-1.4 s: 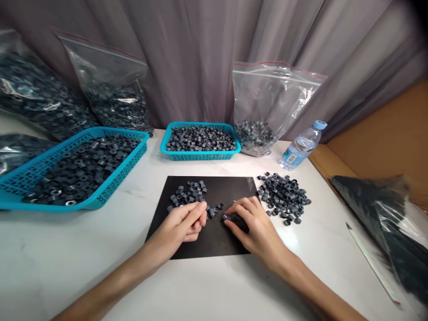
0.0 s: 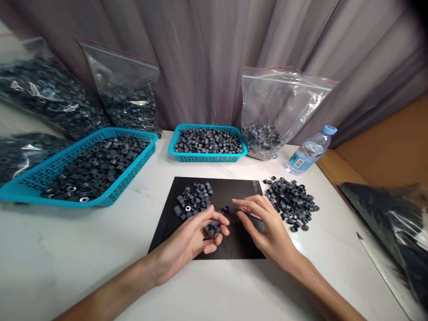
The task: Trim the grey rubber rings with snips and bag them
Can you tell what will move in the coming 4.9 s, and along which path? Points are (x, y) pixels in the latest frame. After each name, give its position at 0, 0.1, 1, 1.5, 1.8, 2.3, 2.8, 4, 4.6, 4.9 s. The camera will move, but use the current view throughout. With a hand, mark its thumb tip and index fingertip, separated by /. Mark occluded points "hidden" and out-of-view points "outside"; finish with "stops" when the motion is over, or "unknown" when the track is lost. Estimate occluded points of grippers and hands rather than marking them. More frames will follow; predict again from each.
handful of grey rubber rings: (213, 229) (209, 226) (211, 233) (213, 232) (215, 235) (218, 227) (217, 235) (207, 229) (208, 236) (209, 240)
left hand: (215, 206)/(227, 223) (212, 203)/(221, 219) (214, 212)/(220, 226) (220, 210)/(229, 227) (221, 213)/(229, 235) (230, 227)/(234, 238) (225, 220)/(228, 244) (215, 209)/(219, 227) (213, 213)/(218, 225) (216, 220)/(220, 232)
right hand: (241, 216)/(230, 203) (237, 215)/(228, 200) (222, 241)/(214, 221) (226, 236)/(220, 224) (227, 227)/(226, 232) (232, 228)/(229, 229) (234, 226)/(228, 226) (240, 220)/(231, 213) (225, 238)/(217, 234) (228, 231)/(221, 224)

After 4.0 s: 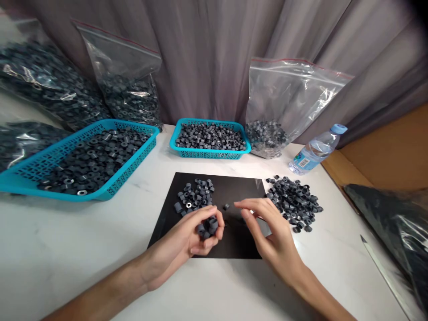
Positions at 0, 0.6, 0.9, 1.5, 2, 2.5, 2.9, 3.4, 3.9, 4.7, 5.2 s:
handful of grey rubber rings: (208, 227) (209, 235) (210, 239) (208, 239) (206, 230) (204, 223) (206, 226) (205, 229) (208, 229) stops
grey rubber ring: (226, 207) (226, 207) (226, 207) (227, 211) (227, 215) (227, 218) (226, 218) (226, 219) (227, 222) (223, 223) (221, 224)
left hand: (217, 207)/(221, 226) (215, 211)/(219, 223) (218, 218)/(221, 231) (217, 221)/(228, 227) (215, 212)/(222, 216) (212, 209)/(217, 212) (213, 211)/(219, 215) (216, 214)/(223, 217) (217, 215)/(225, 217) (214, 213)/(222, 215) (214, 211)/(223, 214)
right hand: (243, 219)/(234, 212) (227, 237)/(219, 233) (230, 230)/(223, 223) (233, 215)/(229, 215) (233, 219)/(225, 215) (233, 220)/(226, 214) (232, 222)/(226, 216) (233, 221)/(226, 219) (231, 223)/(223, 220) (227, 224)/(225, 220) (228, 226)/(221, 222)

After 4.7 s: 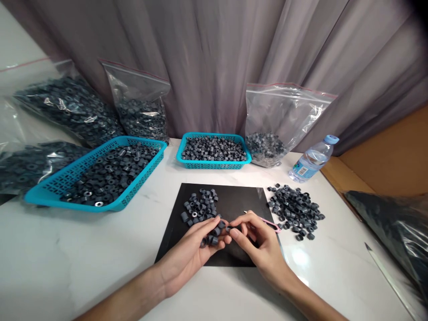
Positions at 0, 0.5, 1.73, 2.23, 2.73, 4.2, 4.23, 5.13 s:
clear zip bag partly filled with rings: (278, 124) (278, 124) (278, 124) (267, 127) (269, 132) (281, 125) stops
left hand: (220, 220)/(227, 222) (219, 218)/(228, 221) (237, 177)/(228, 196) (298, 86)/(291, 86) (304, 89)/(296, 93) (205, 191)/(209, 191) (205, 192)/(209, 193) (232, 221)/(234, 213)
right hand: (232, 231)/(230, 227) (233, 232)/(227, 229) (249, 222)/(245, 214) (243, 219)/(242, 206) (242, 217)/(242, 208) (218, 203)/(207, 187) (215, 201)/(204, 185) (233, 214)/(232, 213)

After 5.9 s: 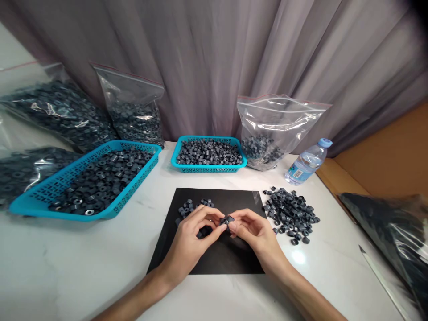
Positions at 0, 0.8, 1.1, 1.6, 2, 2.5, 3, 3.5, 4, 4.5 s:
small bunch of grey rubber rings: (222, 222) (223, 220) (223, 219) (226, 220) (228, 222) (229, 224) (229, 225) (227, 224) (225, 234) hidden
grey rubber ring: (229, 219) (230, 220) (235, 214) (235, 216) (237, 214) (237, 215) (243, 213) (237, 220) (231, 224) hidden
left hand: (225, 224)/(224, 221) (226, 224)/(222, 217) (225, 219)/(222, 213) (227, 219)/(224, 215) (229, 222)/(226, 216) (228, 221)/(226, 217) (227, 222)/(225, 217) (226, 222)/(226, 218) (223, 226)/(232, 222) (192, 184)/(183, 201)
right hand: (231, 225)/(230, 220) (233, 224)/(229, 221) (238, 219)/(234, 218) (237, 220)/(233, 219) (237, 220)/(235, 218) (237, 222)/(237, 217) (244, 220)/(243, 212) (241, 226)/(239, 219) (235, 231)/(228, 223) (229, 221)/(221, 212)

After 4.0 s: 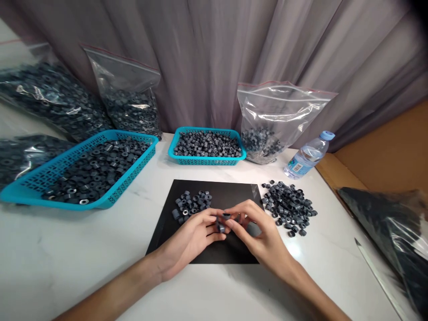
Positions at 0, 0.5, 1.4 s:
left hand: (219, 217)/(228, 214) (187, 174)/(177, 192) (187, 185)/(187, 190)
right hand: (231, 223)/(224, 215) (224, 213)/(217, 204) (207, 192)/(207, 195)

